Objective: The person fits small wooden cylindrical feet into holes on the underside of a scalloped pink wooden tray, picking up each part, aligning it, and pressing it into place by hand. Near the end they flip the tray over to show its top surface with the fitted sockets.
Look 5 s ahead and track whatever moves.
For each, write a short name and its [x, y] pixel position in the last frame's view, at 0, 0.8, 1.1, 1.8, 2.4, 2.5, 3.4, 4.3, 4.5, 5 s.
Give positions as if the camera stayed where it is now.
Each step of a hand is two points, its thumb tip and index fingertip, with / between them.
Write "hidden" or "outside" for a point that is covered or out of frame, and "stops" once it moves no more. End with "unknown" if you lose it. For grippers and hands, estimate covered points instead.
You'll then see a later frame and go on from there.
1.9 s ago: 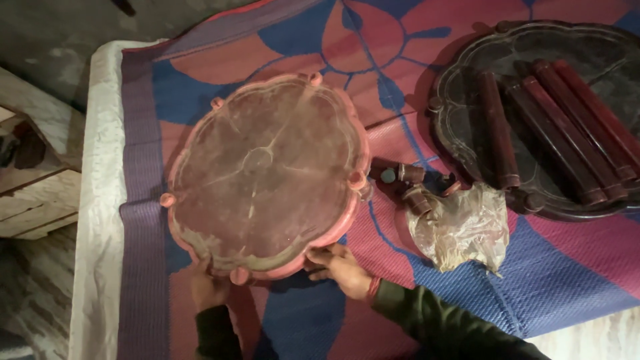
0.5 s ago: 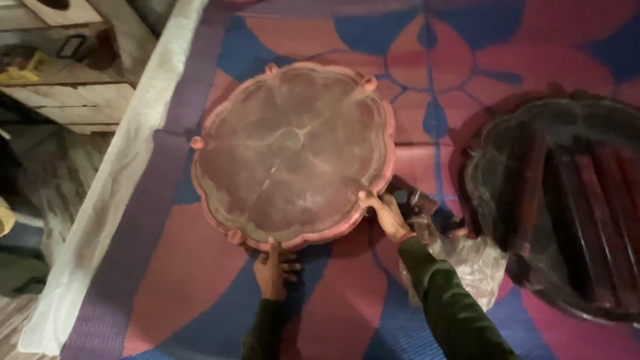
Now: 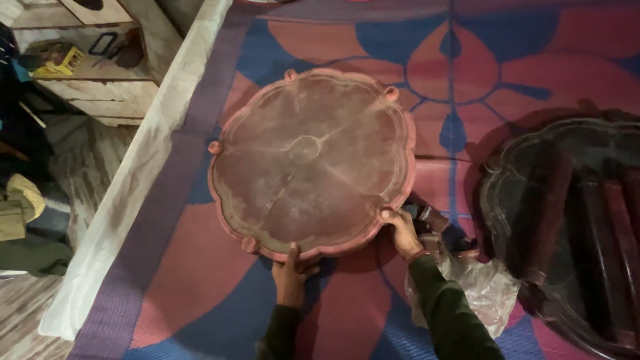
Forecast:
pink scalloped tray: [312, 164] [327, 151] [333, 152] [332, 153] [330, 155] [326, 158] [310, 161] stops
left hand: [293, 242]/[300, 242] [299, 225]/[298, 214] [305, 224]/[305, 216] [297, 218]/[305, 216] [299, 219]/[292, 203] [286, 219]/[276, 208] [296, 222]/[314, 215] [290, 216]/[302, 213] stops
right hand: [380, 203]/[370, 195] [391, 203]/[382, 203] [396, 205]/[390, 204] [393, 205]/[392, 198] [381, 203]/[381, 195] [366, 213]/[364, 205] [306, 249]/[306, 232] [305, 229]/[311, 211] [301, 233]/[307, 210] [308, 235]/[309, 219]

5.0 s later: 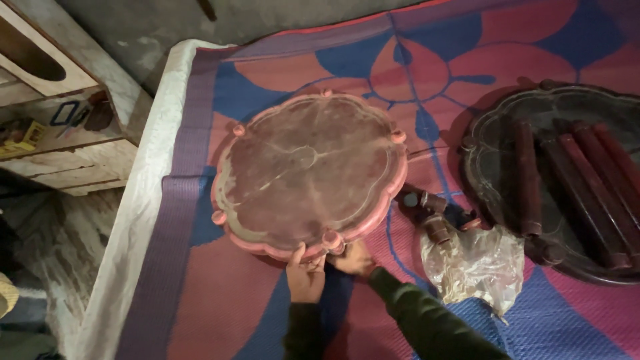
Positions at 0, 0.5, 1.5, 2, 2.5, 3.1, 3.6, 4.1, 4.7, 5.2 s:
brown cylindrical foot with caster wheel: hidden hidden [339, 255] [353, 277] [370, 253] [366, 248] [373, 237] [385, 237] stops
left hand: [299, 236]/[306, 234] [298, 242]/[304, 238] [288, 243]/[296, 240] [293, 239]/[297, 242] [332, 269]/[352, 268] [346, 254]/[351, 238] [362, 250]/[351, 229] [378, 255]/[368, 232] [379, 251]/[369, 230] [367, 250]/[357, 230]
right hand: [317, 251]/[314, 235] [314, 265]/[309, 244] [319, 253]/[320, 243] [337, 287]/[339, 274] [357, 265]/[362, 246] [369, 264]/[372, 235] [394, 240]/[392, 225] [407, 236]/[396, 224] [411, 232]/[400, 221] [404, 239]/[398, 219]

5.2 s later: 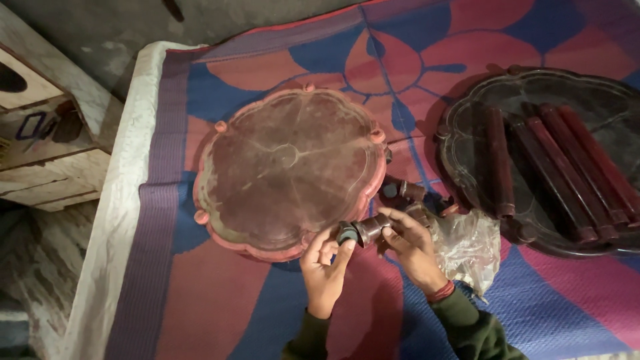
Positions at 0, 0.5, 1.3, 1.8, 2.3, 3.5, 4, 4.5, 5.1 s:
brown cylindrical foot with caster wheel: [364, 232] [353, 233] [347, 253] [349, 249] [351, 250] [349, 250] [361, 250] [347, 238] [356, 240]
left hand: [351, 244]/[339, 225] [333, 239]/[324, 226] [349, 254]/[344, 233] [354, 260]/[341, 231] [353, 258]/[343, 233] [351, 257]/[342, 229] [363, 256]/[351, 229] [352, 244]/[353, 237] [326, 229]/[352, 233]
right hand: [386, 230]/[380, 210] [373, 234]/[372, 211] [351, 270]/[350, 237] [346, 268]/[356, 238] [348, 269]/[358, 236] [365, 268]/[362, 227] [370, 270]/[360, 226] [359, 261]/[356, 235] [357, 262]/[357, 224]

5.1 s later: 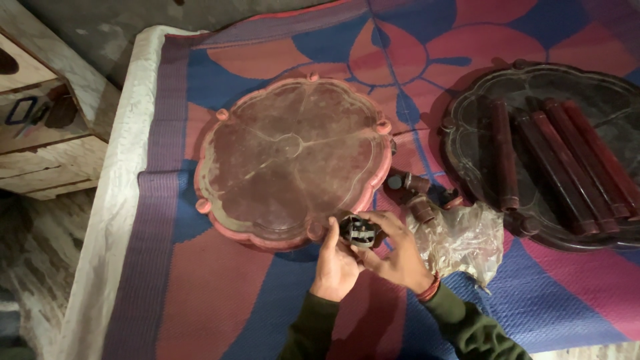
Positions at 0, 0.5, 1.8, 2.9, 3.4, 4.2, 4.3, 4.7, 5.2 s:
brown cylindrical foot with caster wheel: [359, 231] [365, 235] [370, 231] [372, 236] [369, 237] [371, 231] [372, 231] [370, 232] [379, 232]
left hand: [329, 219]/[355, 224] [337, 226]/[367, 235] [349, 237]/[366, 227] [362, 243]/[357, 228] [354, 228]/[354, 223] [379, 242]/[362, 213] [379, 242]/[362, 213] [372, 239]/[359, 217] [354, 235]/[362, 228]
right hand: [361, 252]/[362, 215] [360, 256]/[357, 216] [369, 247]/[374, 213] [366, 252]/[375, 219] [363, 259]/[370, 225] [370, 253]/[374, 223] [370, 253]/[374, 223] [370, 254]/[374, 222] [371, 248]/[384, 217]

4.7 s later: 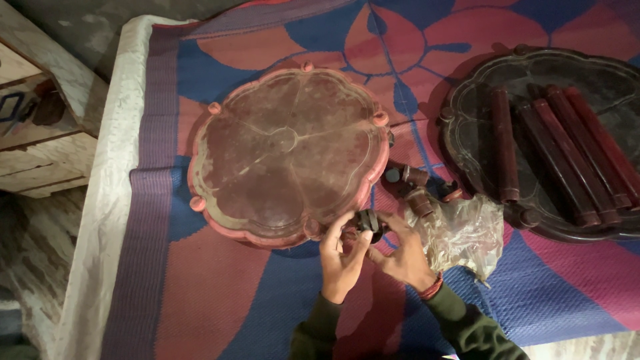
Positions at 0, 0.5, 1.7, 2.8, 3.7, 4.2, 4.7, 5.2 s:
brown cylindrical foot with caster wheel: [368, 226] [377, 226] [371, 229] [385, 227] [391, 232] [389, 235] [382, 238] [384, 234]
left hand: [370, 234]/[357, 211] [351, 229]/[360, 222] [354, 231]/[371, 237] [356, 230]/[361, 228] [386, 249]/[381, 231] [395, 255]/[382, 231] [362, 238]/[353, 223] [375, 251]/[374, 235]
right hand: [368, 248]/[372, 215] [368, 242]/[381, 211] [367, 245]/[372, 214] [391, 234]/[391, 210] [402, 215]/[379, 215] [403, 216]/[372, 217] [405, 228]/[374, 219] [397, 230]/[377, 213]

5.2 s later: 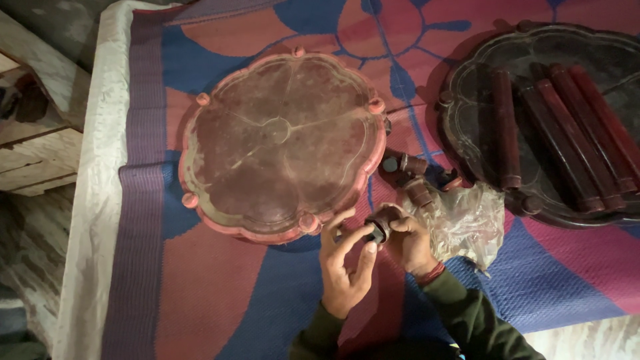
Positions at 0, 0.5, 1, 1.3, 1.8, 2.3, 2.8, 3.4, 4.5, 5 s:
brown cylindrical foot with caster wheel: [382, 225] [382, 227] [374, 230] [378, 211] [365, 220] [361, 213] [360, 210] [369, 219] [370, 223] [370, 232]
left hand: [373, 244]/[371, 227] [374, 247]/[359, 232] [370, 246]/[356, 228] [360, 238]/[349, 217] [359, 230]/[357, 208] [360, 233]/[347, 210] [356, 231]/[331, 205] [353, 230]/[344, 220] [359, 237]/[350, 212] [362, 244]/[363, 216]
right hand: [395, 220]/[375, 203] [410, 223]/[386, 203] [393, 220]/[367, 205] [380, 227]/[388, 190] [380, 235]/[372, 204] [379, 239]/[386, 203] [380, 232]/[381, 208] [396, 227]/[388, 209] [378, 241]/[379, 208] [376, 258]/[371, 227]

